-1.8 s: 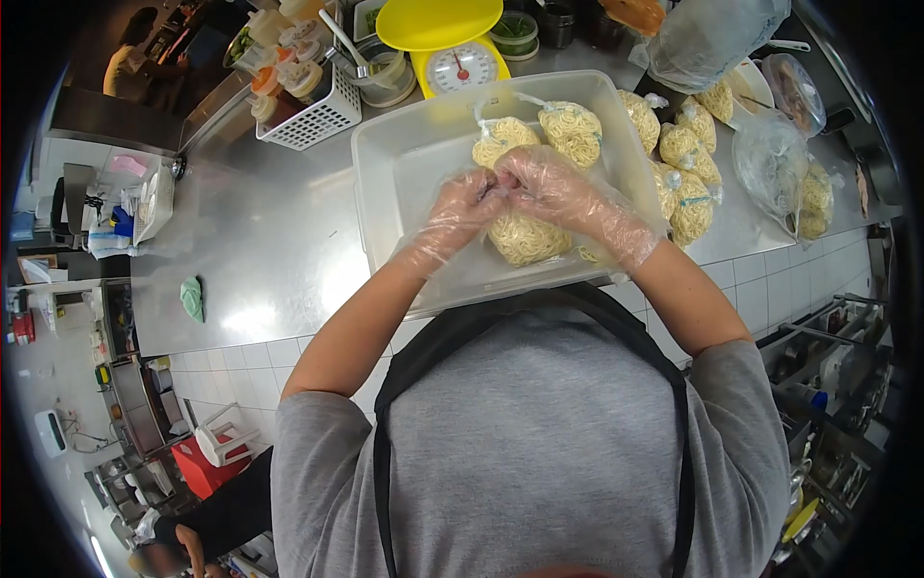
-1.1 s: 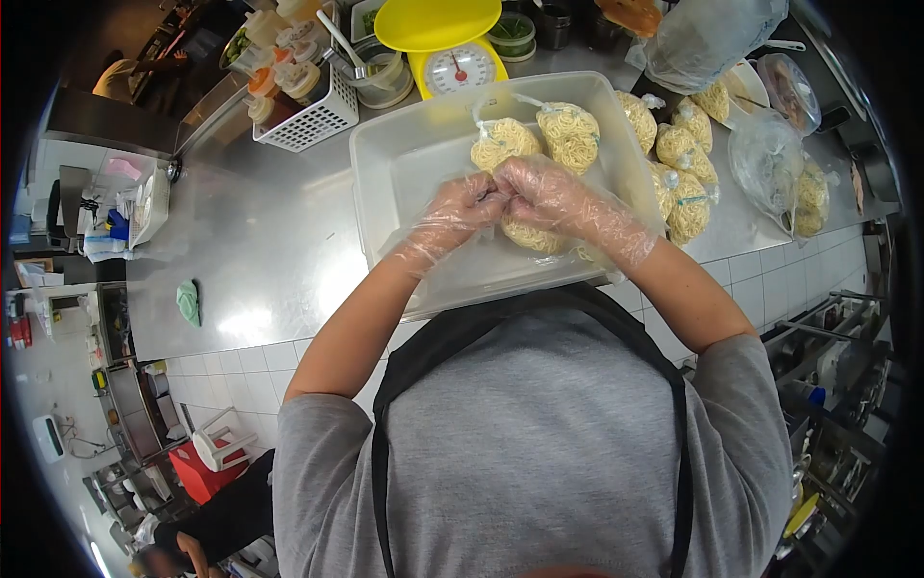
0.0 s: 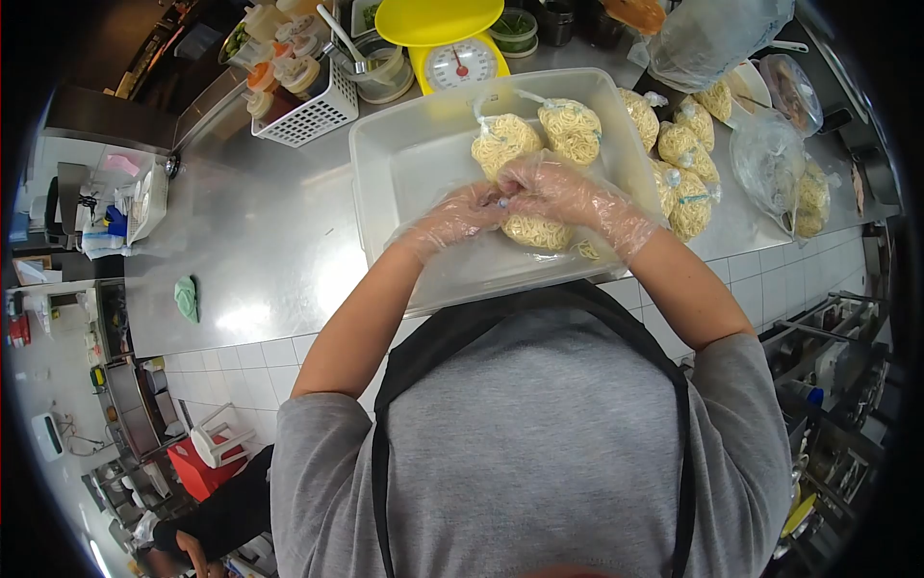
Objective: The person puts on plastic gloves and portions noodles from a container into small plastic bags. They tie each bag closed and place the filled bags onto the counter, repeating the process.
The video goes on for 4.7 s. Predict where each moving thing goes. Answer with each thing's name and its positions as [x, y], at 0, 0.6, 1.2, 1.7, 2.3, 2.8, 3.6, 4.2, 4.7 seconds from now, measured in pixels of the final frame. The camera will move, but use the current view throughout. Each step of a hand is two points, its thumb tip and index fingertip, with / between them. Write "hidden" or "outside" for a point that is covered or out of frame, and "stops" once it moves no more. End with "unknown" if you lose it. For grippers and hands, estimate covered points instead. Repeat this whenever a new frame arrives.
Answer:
left hand: [512, 204]/[507, 201] [513, 198]/[510, 192] [510, 186]/[510, 180] [511, 200]/[505, 191] [526, 200]/[523, 186] [529, 202]/[532, 188] [519, 195]/[510, 186] [517, 198]/[510, 187] [524, 185]/[522, 174]
right hand: [516, 200]/[517, 183] [507, 199]/[499, 186] [510, 194]/[489, 171] [499, 191]/[495, 188] [535, 200]/[530, 187] [530, 207]/[519, 194] [528, 196]/[528, 179] [522, 206]/[520, 191] [517, 199]/[503, 175]

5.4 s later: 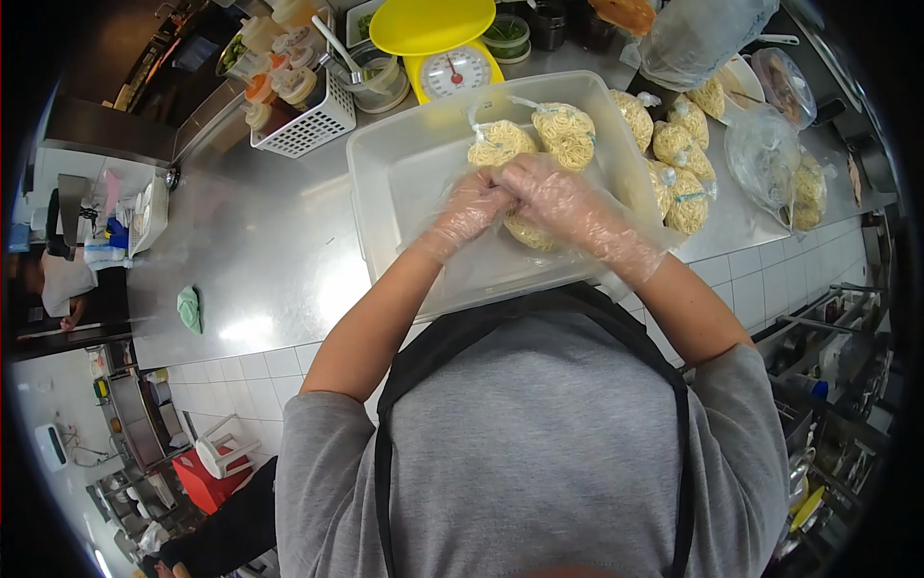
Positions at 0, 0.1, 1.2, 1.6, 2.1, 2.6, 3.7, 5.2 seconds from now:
right hand: [513, 190]/[502, 176] [506, 190]/[497, 177] [519, 196]/[501, 168] [528, 197]/[509, 169] [530, 205]/[512, 178] [538, 189]/[534, 172] [522, 199]/[518, 188] [524, 197]/[519, 167]

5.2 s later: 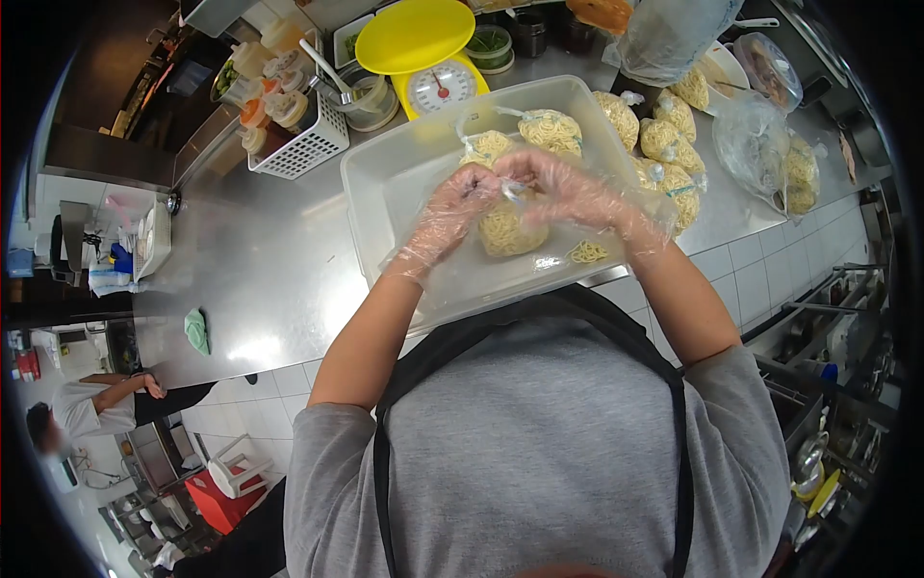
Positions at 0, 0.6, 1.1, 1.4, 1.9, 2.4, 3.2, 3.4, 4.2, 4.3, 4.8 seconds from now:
clear plastic bag of noodles: [513, 225] [515, 215] [517, 212] [524, 212] [504, 214] [510, 225] [513, 230] [514, 215] [535, 227] [538, 229] [496, 187]
left hand: [500, 185]/[499, 185] [498, 187]/[496, 188] [488, 175]/[484, 178] [514, 184]/[505, 173] [464, 176]/[460, 167] [478, 168]/[473, 154] [499, 180]/[489, 171] [470, 168]/[449, 164] [540, 201]/[520, 188] [555, 211]/[538, 189] [500, 214]/[469, 158]
right hand: [512, 205]/[505, 175] [533, 153]/[526, 160] [521, 165]/[520, 168] [523, 172]/[522, 174] [545, 162]/[541, 164] [526, 180]/[538, 188] [517, 180]/[535, 184] [545, 163]/[560, 165] [516, 211]/[514, 195] [506, 211]/[500, 189] [523, 188]/[518, 136]

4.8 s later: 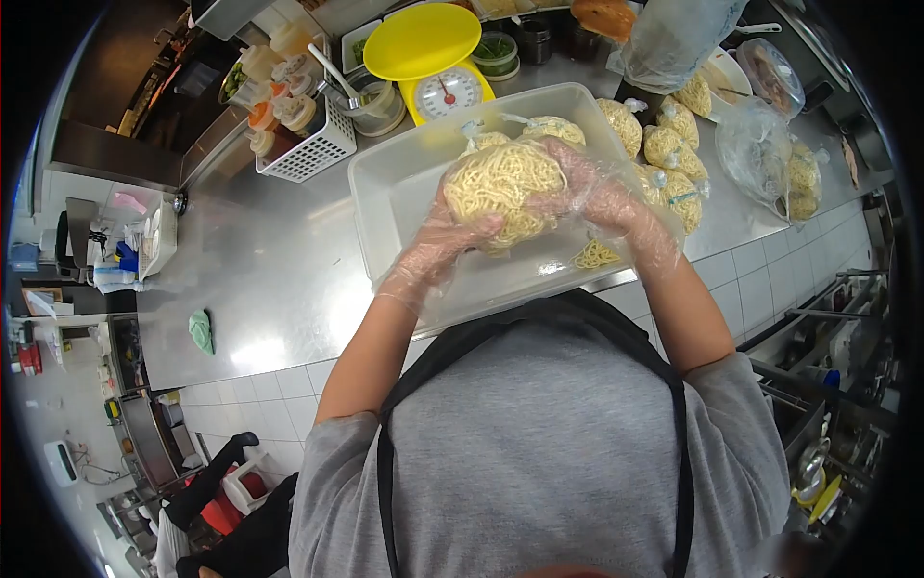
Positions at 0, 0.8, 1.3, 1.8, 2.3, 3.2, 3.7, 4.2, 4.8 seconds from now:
clear plastic bag of noodles: [501, 192] [475, 192] [476, 178] [466, 173] [444, 182] [480, 185] [374, 109] [416, 33] [404, 36]
handful of loose yellow noodles: hidden [530, 170] [552, 94] [709, 13] [507, 233] stops
strands of yellow noodles: hidden hidden hidden hidden hidden [506, 49] [492, 185] [508, 213] hidden
left hand: [504, 219]/[475, 164] [495, 221]/[448, 151] [480, 228]/[455, 178] [476, 219]/[445, 175] [448, 214]/[408, 165] [471, 231]/[453, 188] [401, 130]/[369, 89] [427, 26]/[389, 15] [411, 36]/[358, 24]
right hand: [527, 194]/[522, 143] [521, 193]/[509, 154] [524, 122]/[521, 73] unknown

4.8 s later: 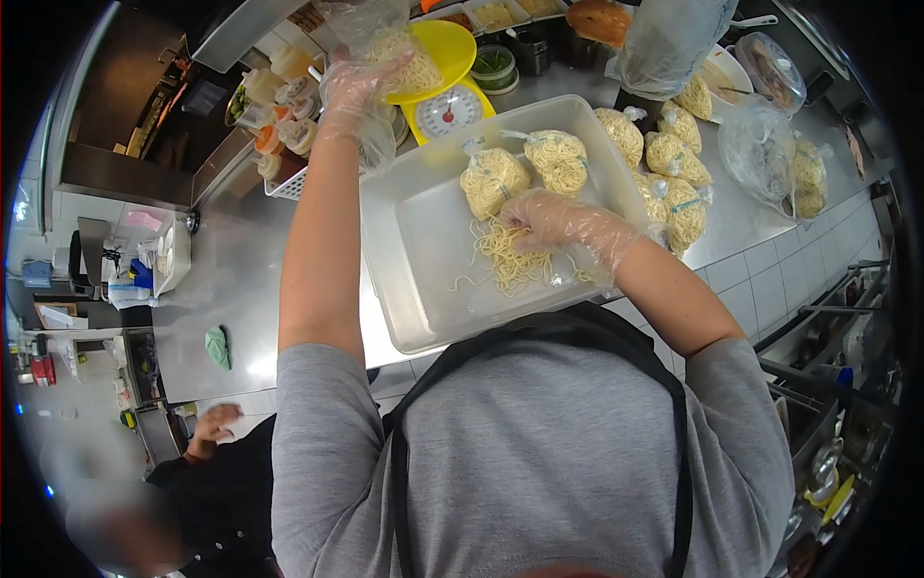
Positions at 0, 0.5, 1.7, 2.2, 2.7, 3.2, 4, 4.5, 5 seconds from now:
strands of yellow noodles: hidden hidden [511, 222] [443, 160] [274, 80] [264, 33] hidden hidden hidden
left hand: [406, 57]/[354, 47] [346, 51]/[293, 56] [367, 57]/[342, 25] [363, 64]/[334, 23] [363, 83]/[354, 40] [362, 67]/[338, 27] [348, 35]/[323, 19] [356, 25]/[334, 13] [358, 40]/[334, 15]
right hand: [523, 245]/[521, 225] [522, 239]/[517, 226] [519, 214]/[512, 204] [452, 152]/[443, 126] outside outside [449, 26]/[448, 8] [513, 153]/[511, 145] [388, 35]/[384, 33]

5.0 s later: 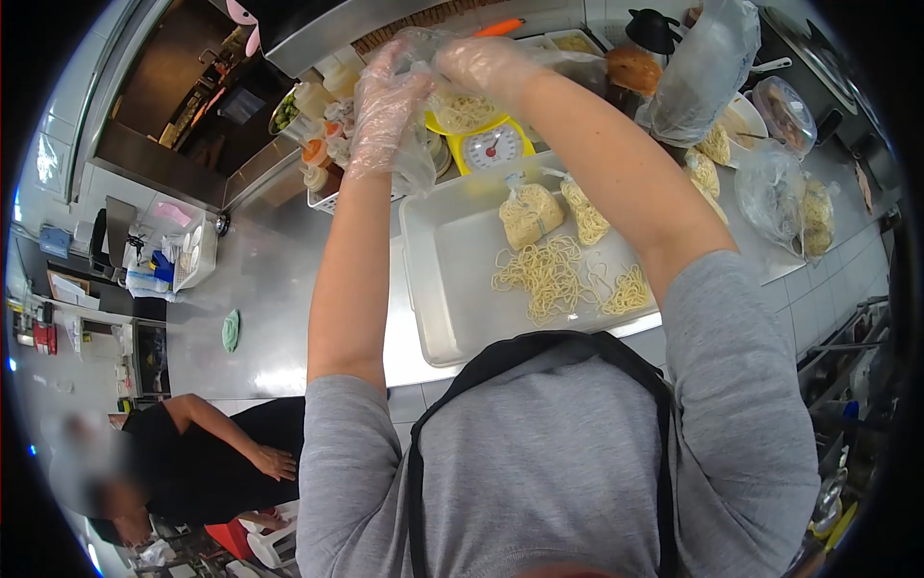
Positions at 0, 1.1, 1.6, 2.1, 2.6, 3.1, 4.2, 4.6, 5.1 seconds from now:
clear plastic bag of noodles: [462, 104] hidden [473, 93] [474, 94] [441, 176] [445, 229] stops
clear plastic bag of noodles: [530, 214] [530, 214] [530, 214] [530, 214] [530, 214] [530, 214] [538, 252] [536, 244] [540, 244]
strands of yellow noodles: hidden hidden [670, 120] [604, 190] [574, 268] hidden hidden hidden hidden

